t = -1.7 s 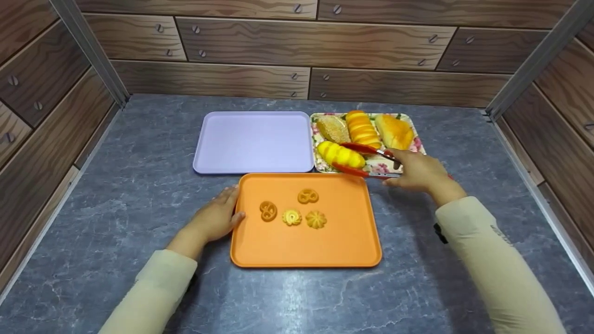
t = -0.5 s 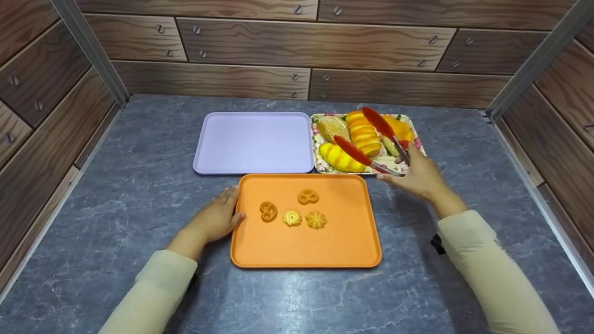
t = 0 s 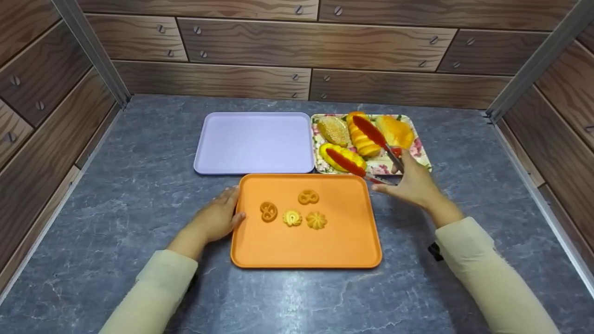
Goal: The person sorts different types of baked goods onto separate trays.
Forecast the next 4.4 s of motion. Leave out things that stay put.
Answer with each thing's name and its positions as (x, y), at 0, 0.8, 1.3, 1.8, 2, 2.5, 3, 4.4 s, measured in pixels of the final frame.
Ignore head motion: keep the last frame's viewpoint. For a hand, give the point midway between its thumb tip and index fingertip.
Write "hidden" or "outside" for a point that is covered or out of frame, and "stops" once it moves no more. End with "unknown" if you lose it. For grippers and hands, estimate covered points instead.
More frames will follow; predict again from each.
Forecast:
red-tipped metal tongs: (376, 161) (354, 192) (349, 196) (348, 197) (348, 197) (348, 195) (342, 180) (318, 152)
brown pretzel-shaped cookie: (308, 197) (308, 197) (308, 197) (308, 197) (308, 197) (307, 195) (305, 172) (296, 140)
right hand: (388, 178) (366, 200) (363, 202) (361, 200) (361, 200) (362, 200) (359, 188) (334, 162)

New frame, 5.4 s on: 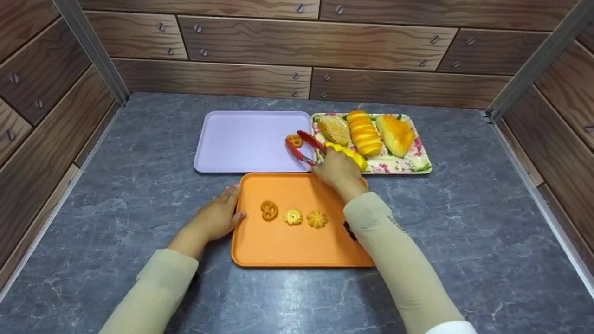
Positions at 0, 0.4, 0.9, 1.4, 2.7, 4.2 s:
red-tipped metal tongs: (312, 152) (311, 150) (313, 144) (309, 165) (335, 213) (355, 219)
right hand: (327, 166) (328, 161) (331, 154) (328, 173) (350, 220) (372, 224)

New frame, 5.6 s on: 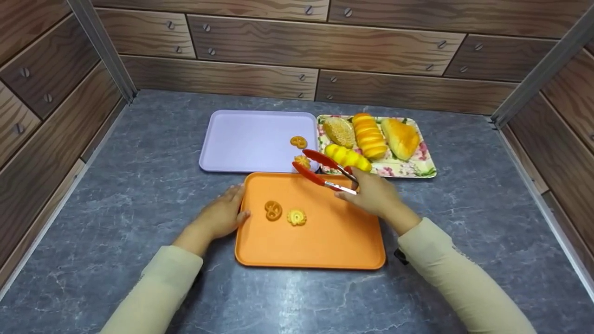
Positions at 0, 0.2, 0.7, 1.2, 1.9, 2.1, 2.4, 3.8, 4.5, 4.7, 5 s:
red-tipped metal tongs: (332, 175) (330, 172) (328, 171) (327, 171) (327, 161) (329, 159) (329, 165) (336, 215) (336, 218) (335, 217) (331, 206)
round yellow scalloped cookie: (297, 217) (297, 217) (297, 217) (297, 217) (297, 217) (297, 217) (297, 217) (297, 217) (297, 217) (296, 216) (293, 202)
right hand: (349, 188) (347, 185) (344, 179) (344, 178) (346, 171) (348, 169) (347, 174) (355, 219) (354, 222) (353, 221) (350, 213)

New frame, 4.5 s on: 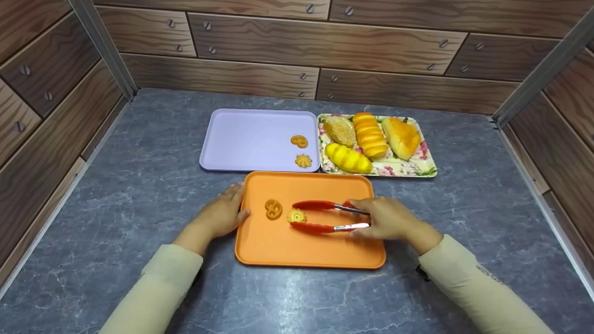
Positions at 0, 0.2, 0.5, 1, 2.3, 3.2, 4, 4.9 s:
red-tipped metal tongs: (336, 217) (335, 216) (331, 205) (322, 180) (303, 156) (298, 157) (299, 153) (300, 186)
round yellow scalloped cookie: (297, 216) (296, 215) (293, 201) (286, 171) (279, 143) stops
right hand: (354, 222) (354, 220) (350, 213) (339, 188) (319, 166) (315, 168) (317, 163) (319, 195)

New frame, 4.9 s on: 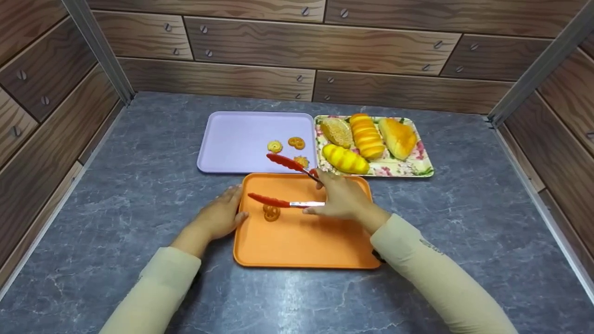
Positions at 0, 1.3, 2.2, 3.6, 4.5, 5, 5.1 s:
red-tipped metal tongs: (298, 187) (309, 210) (309, 203) (307, 166) stops
brown pretzel-shaped cookie: (271, 212) (271, 212) (270, 200) (280, 155) (279, 158) stops
right hand: (317, 196) (328, 213) (328, 206) (325, 182) stops

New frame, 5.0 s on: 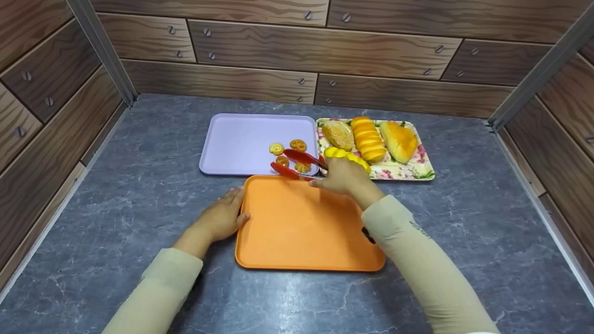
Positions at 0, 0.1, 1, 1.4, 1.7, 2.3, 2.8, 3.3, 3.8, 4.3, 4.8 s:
red-tipped metal tongs: (307, 169) (307, 170) (307, 150) (318, 144) (328, 142) (360, 149) (380, 161) (401, 178) (407, 195) (410, 212) (410, 218)
right hand: (325, 182) (325, 182) (326, 161) (335, 157) (345, 155) (372, 164) (395, 175) (413, 191) (419, 209) (421, 226) (420, 235)

